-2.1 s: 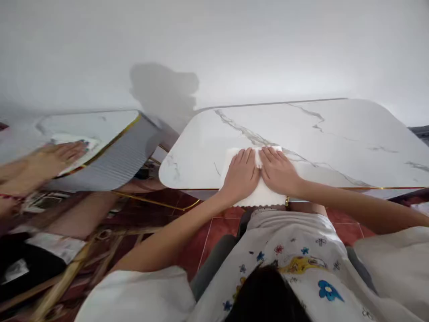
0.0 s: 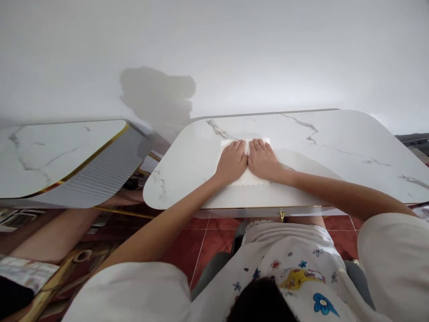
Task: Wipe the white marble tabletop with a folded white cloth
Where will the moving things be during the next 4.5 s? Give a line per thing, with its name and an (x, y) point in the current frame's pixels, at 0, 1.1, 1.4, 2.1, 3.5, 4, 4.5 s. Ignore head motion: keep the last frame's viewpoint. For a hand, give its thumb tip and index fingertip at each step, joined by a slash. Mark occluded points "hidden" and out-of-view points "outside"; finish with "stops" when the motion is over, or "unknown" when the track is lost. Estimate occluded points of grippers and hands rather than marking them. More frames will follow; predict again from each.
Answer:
folded white cloth: (246, 162) (270, 130) (265, 122) (264, 124) (274, 141) (270, 121) (270, 121)
left hand: (244, 154)/(248, 144) (268, 123)/(271, 122) (262, 113)/(266, 115) (263, 116)/(266, 114) (269, 131)/(275, 130) (269, 110)/(271, 114) (270, 113)/(273, 111)
right hand: (250, 154)/(251, 142) (274, 123)/(269, 121) (269, 112)/(266, 115) (268, 116)/(266, 112) (277, 133)/(272, 126) (273, 110)/(272, 115) (274, 114)/(272, 110)

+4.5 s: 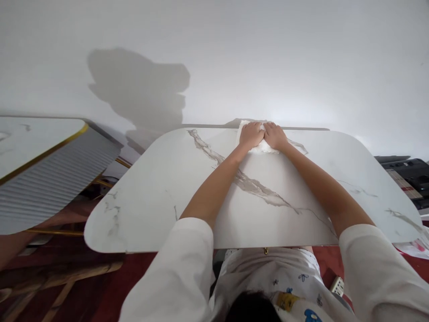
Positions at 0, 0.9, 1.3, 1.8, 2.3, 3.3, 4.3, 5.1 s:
folded white cloth: (261, 138) (278, 233) (289, 187) (277, 142) (277, 136) (278, 212) (294, 151) (287, 138)
left hand: (260, 130)/(264, 128) (280, 222)/(277, 196) (290, 178)/(290, 167) (278, 135)/(278, 133) (278, 127)/(278, 129) (279, 202)/(280, 180) (297, 144)/(295, 141) (291, 131)/(290, 130)
right hand: (265, 131)/(263, 126) (285, 221)/(277, 197) (294, 179)/(288, 164) (282, 133)/(275, 130) (282, 127)/(278, 128) (282, 200)/(275, 178) (298, 142)/(291, 136) (294, 130)/(288, 128)

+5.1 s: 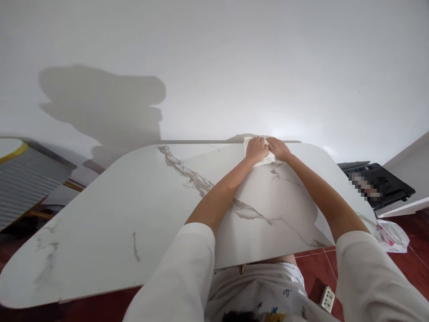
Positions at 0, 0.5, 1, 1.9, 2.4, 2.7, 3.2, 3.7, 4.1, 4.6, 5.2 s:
folded white cloth: (263, 151) (262, 192) (279, 245) (275, 158) (272, 150) (275, 159) (290, 227) (310, 217) (290, 164) (285, 152) (296, 170)
left hand: (265, 144)/(265, 143) (262, 185)/(261, 171) (281, 234)/(282, 207) (275, 149)/(275, 146) (273, 141)/(273, 142) (277, 151)/(276, 146) (294, 213)/(289, 190) (318, 207)/(310, 188) (292, 157)/(292, 152) (288, 142)/(286, 142) (298, 163)/(293, 155)
right hand: (269, 143)/(264, 141) (267, 184)/(263, 170) (289, 229)/(280, 207) (278, 149)/(273, 143) (276, 141)/(271, 139) (279, 150)/(274, 144) (295, 211)/(288, 192) (315, 203)/(307, 185) (295, 157)/(291, 148) (289, 142)/(284, 141) (298, 161)/(293, 153)

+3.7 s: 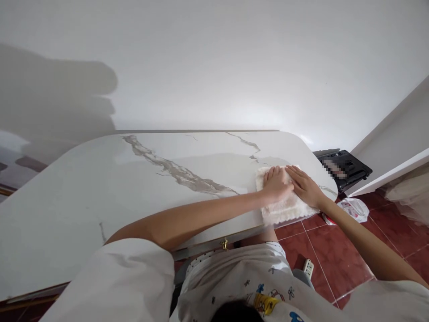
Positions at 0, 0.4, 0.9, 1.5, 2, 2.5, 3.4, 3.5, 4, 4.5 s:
folded white cloth: (285, 194) (268, 151) (263, 141) (274, 156) (291, 202) (291, 175) (274, 138) (274, 138) (288, 159) (307, 198)
left hand: (290, 184)/(285, 170) (269, 144)/(269, 140) (266, 131)/(264, 131) (275, 149)/(270, 142) (295, 196)/(287, 175) (297, 168)/(291, 158) (276, 131)/(274, 132) (278, 131)/(275, 132) (292, 152)/(288, 145) (314, 188)/(306, 173)
right hand: (289, 181)/(282, 167) (272, 144)/(268, 137) (267, 131)/(262, 131) (275, 147)/(271, 141) (297, 191)/(289, 173) (297, 168)/(290, 157) (277, 131)/(273, 130) (278, 131)/(273, 129) (292, 152)/(287, 144) (314, 187)/(307, 172)

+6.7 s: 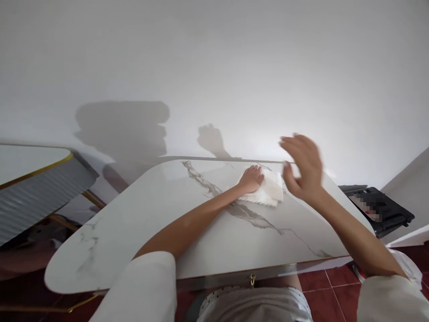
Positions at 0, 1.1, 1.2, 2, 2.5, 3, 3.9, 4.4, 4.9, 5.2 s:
folded white cloth: (262, 187) (179, 171) (179, 171) (91, 254) (143, 246) (177, 181) (187, 171) (144, 215) (155, 261) (195, 218)
left hand: (262, 175)/(262, 169) (176, 160)/(183, 158) (175, 162)/(182, 158) (94, 227)/(110, 206) (144, 226)/(152, 210) (175, 171)/(183, 165) (186, 163)/(193, 159) (147, 202)/(161, 188) (156, 242)/(167, 217) (193, 206)/(201, 193)

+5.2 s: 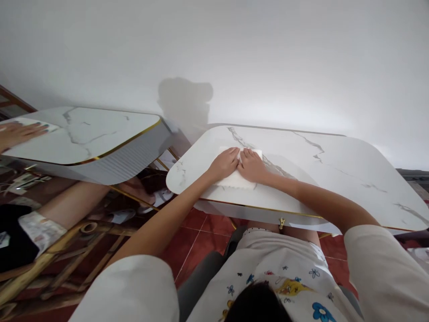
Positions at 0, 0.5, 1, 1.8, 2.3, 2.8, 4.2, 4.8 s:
folded white cloth: (239, 168) (244, 139) (244, 133) (239, 173) (254, 176) (267, 141) (270, 190) (291, 164)
left hand: (237, 158)/(243, 150) (244, 130)/(247, 126) (244, 125)/(248, 123) (240, 164)/(242, 154) (256, 168)/(258, 158) (266, 134)/(269, 131) (271, 180)/(273, 166) (290, 156)/(291, 148)
right hand: (240, 162)/(241, 152) (246, 132)/(247, 127) (246, 126)/(248, 125) (241, 168)/(245, 155) (258, 172)/(258, 159) (269, 136)/(268, 129) (274, 183)/(271, 167) (293, 158)/(289, 147)

